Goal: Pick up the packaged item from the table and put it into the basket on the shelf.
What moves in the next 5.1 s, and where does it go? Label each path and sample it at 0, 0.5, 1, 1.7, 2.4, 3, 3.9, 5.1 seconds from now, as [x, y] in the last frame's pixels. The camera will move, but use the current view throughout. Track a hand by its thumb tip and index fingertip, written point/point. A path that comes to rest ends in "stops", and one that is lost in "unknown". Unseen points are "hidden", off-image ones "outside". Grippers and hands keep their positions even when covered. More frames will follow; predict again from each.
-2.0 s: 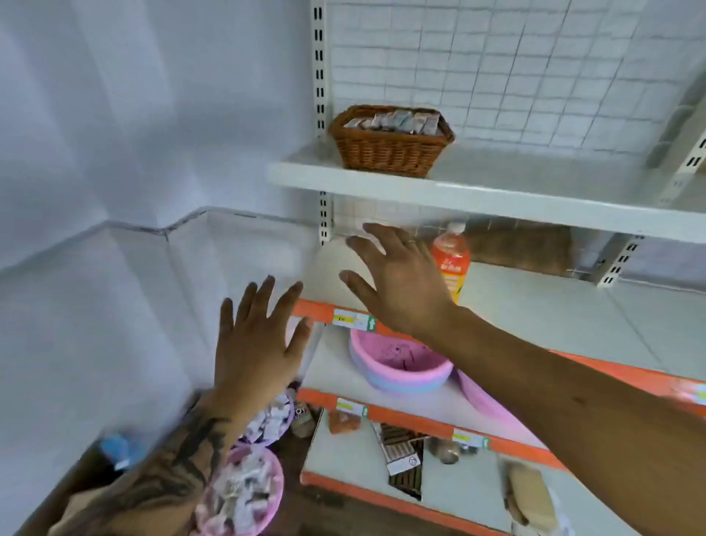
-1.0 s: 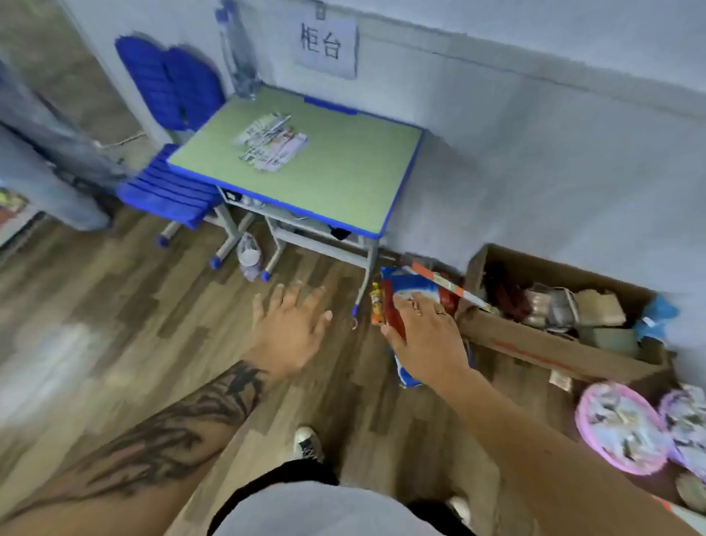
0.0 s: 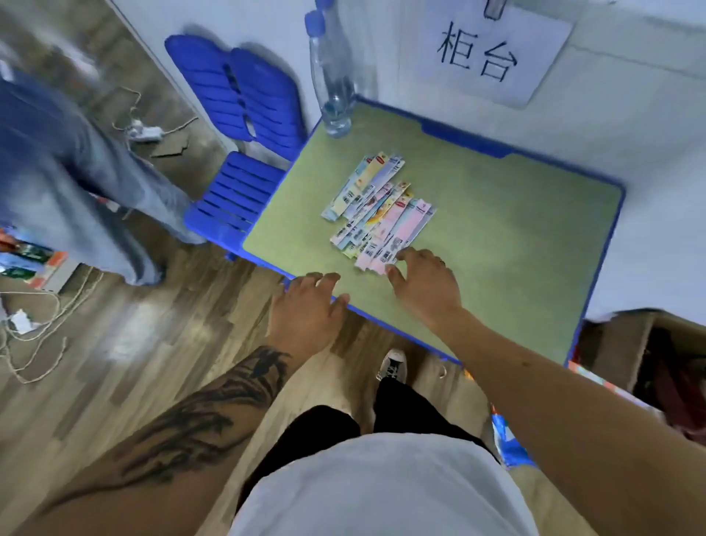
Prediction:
yellow pen refill packet: [356, 185] [356, 185] [350, 178] outside outside hidden hidden hidden
lilac-pink pen refill packet: [402, 234] [402, 234] [411, 241] outside outside hidden hidden hidden
left hand: [343, 294]/[335, 276] [353, 197]/[339, 192] [342, 185]/[327, 190] outside outside unknown
right hand: [390, 267]/[399, 259] [394, 233]/[411, 242] [411, 242]/[415, 245] outside outside unknown

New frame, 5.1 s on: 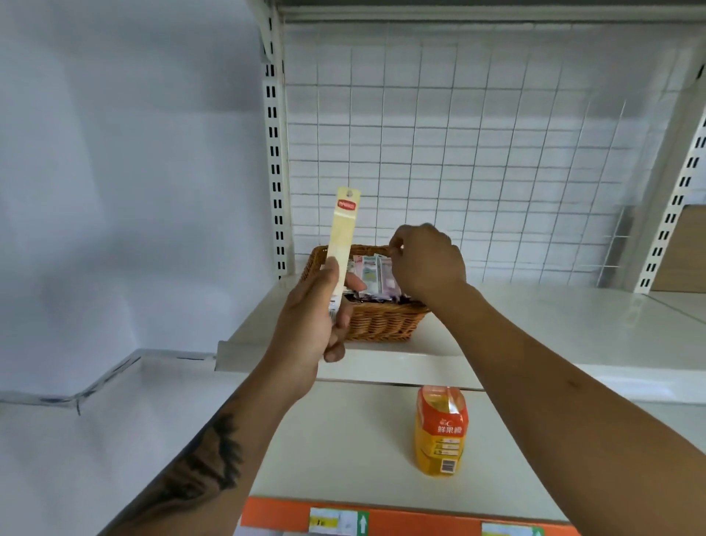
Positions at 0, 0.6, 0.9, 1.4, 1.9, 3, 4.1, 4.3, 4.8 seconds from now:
yellow pen refill packet: [341, 250] [371, 239] [378, 259] [375, 272] stops
left hand: [329, 262]/[360, 290] [353, 278]/[359, 284] [292, 327]/[280, 317] [294, 344]/[291, 331] outside unknown
right hand: [401, 250]/[396, 248] [375, 242]/[387, 227] [379, 249]/[380, 248] [387, 252]/[383, 258] outside/[328, 515] unknown

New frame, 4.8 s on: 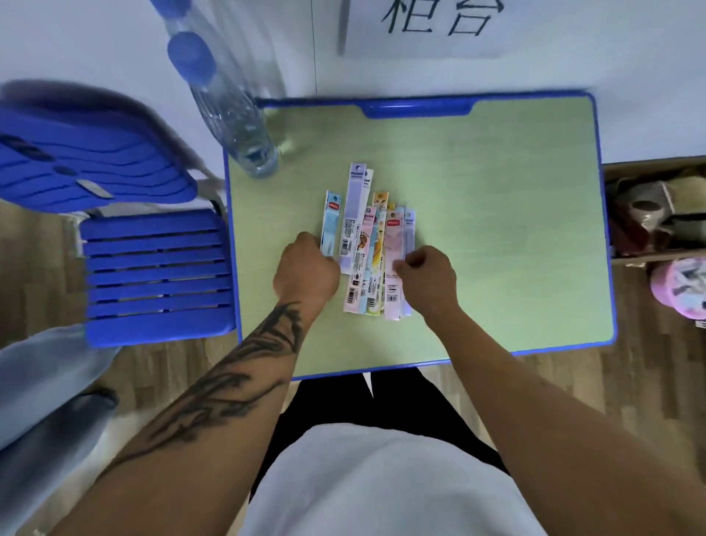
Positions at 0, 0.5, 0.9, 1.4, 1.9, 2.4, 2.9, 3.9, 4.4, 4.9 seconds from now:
pink refill packet with red logo: [394, 265] [445, 269] [669, 381] outside outside outside outside hidden hidden hidden
blue refill packet with red logo: [330, 232] [388, 243] [642, 360] outside outside hidden hidden hidden hidden hidden
left hand: [328, 256]/[317, 251] [386, 261]/[389, 254] [650, 393]/[653, 377] outside outside outside outside unknown
right hand: [398, 263]/[405, 267] [453, 275]/[468, 281] [702, 405]/outside outside outside outside outside unknown

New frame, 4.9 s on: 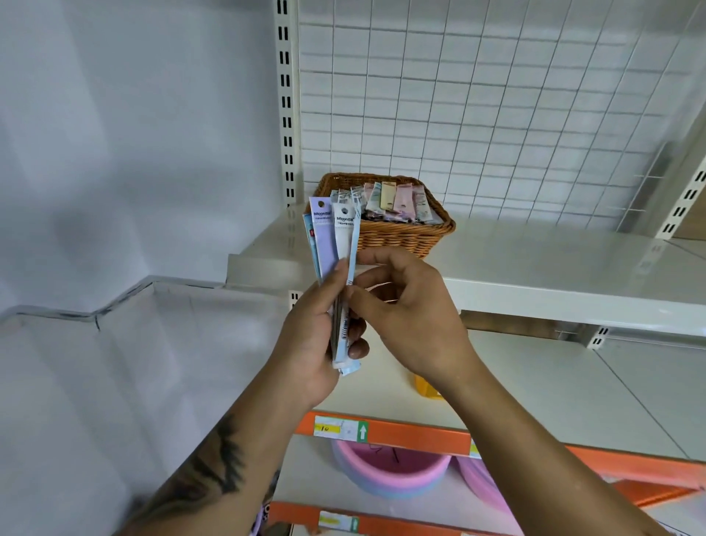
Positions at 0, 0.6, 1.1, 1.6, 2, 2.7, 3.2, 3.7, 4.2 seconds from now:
blue refill packet with red logo: hidden hidden [310, 237] [322, 238] [327, 243] [336, 252] [325, 269] [337, 270] [371, 210]
pale blue pen refill packet: [351, 271] [408, 180] [402, 183] [394, 188] hidden hidden hidden hidden hidden
white pen refill packet: [342, 265] [322, 271] [326, 270] [351, 255] [404, 202] [407, 200] hidden hidden hidden
lavender pen refill packet: [325, 249] [300, 241] [298, 254] [310, 254] [311, 261] [356, 266] [410, 172] hidden hidden
blue cartoon-print refill packet: hidden hidden hidden hidden [292, 226] [320, 236] [303, 215] [318, 262] [318, 249]
left hand: [347, 263]/[369, 257] [323, 251]/[343, 277] [330, 265]/[346, 279] [341, 250]/[361, 253] [309, 250]/[330, 280] [361, 257]/[375, 256] [318, 237]/[352, 266] [342, 253]/[350, 260] [343, 243]/[352, 272]
right hand: [352, 289]/[355, 259] [423, 179]/[412, 174] [365, 205]/[360, 205] [358, 236]/[374, 216] [407, 188]/[403, 190] [357, 245]/[351, 250] [413, 147]/[430, 142] [390, 173]/[391, 191] [370, 188]/[379, 185]

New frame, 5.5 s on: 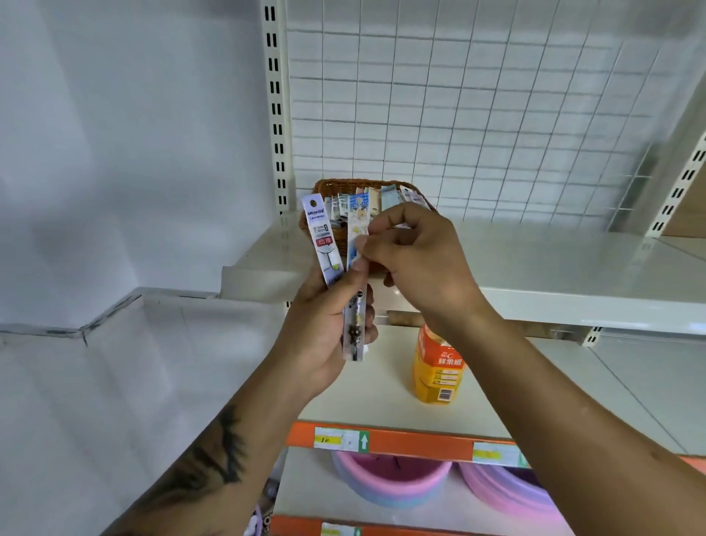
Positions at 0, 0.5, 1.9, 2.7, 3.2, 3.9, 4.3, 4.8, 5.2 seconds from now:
blue cartoon-print refill packet: [356, 276] [388, 172] hidden hidden hidden hidden hidden hidden hidden
lavender pen refill packet: [329, 260] [290, 291] [364, 172] [384, 198] outside stops
left hand: [365, 266]/[365, 271] [292, 256]/[326, 293] [311, 280]/[296, 261] [314, 314]/[296, 267] outside/[231, 528] unknown
right hand: [363, 244]/[375, 238] [401, 153]/[396, 153] [363, 178]/[364, 172] [368, 192]/[384, 193] [388, 352]/[390, 292] unknown

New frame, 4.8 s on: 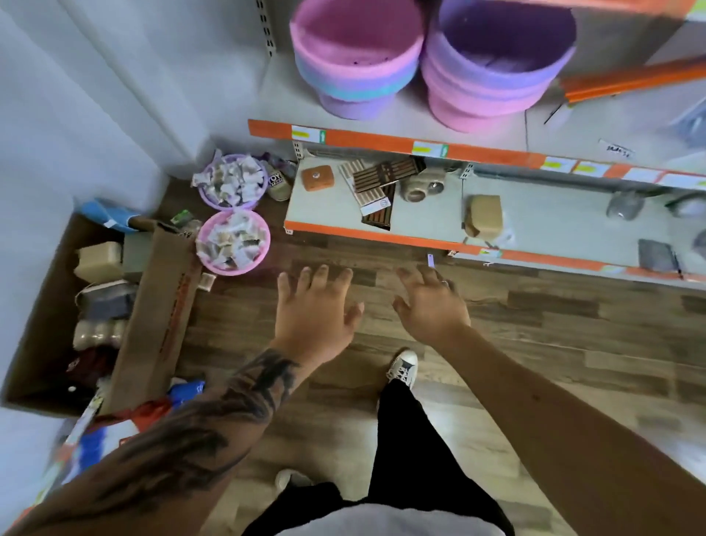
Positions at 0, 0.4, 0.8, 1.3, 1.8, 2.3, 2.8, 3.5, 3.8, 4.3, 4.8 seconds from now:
lavender pen refill packet: [430, 262] [430, 262] [430, 262] [420, 269] [427, 250] [457, 112] outside outside outside hidden hidden
left hand: [362, 302]/[348, 270] [420, 275]/[414, 256] [415, 276]/[419, 267] [417, 276]/[415, 268] [425, 258]/[423, 262] [453, 117]/[460, 113] outside outside outside outside outside
right hand: [397, 298]/[401, 270] [442, 287]/[448, 277] [429, 284]/[437, 281] [425, 282]/[425, 284] [426, 264]/[422, 265] [451, 133]/[469, 121] unknown

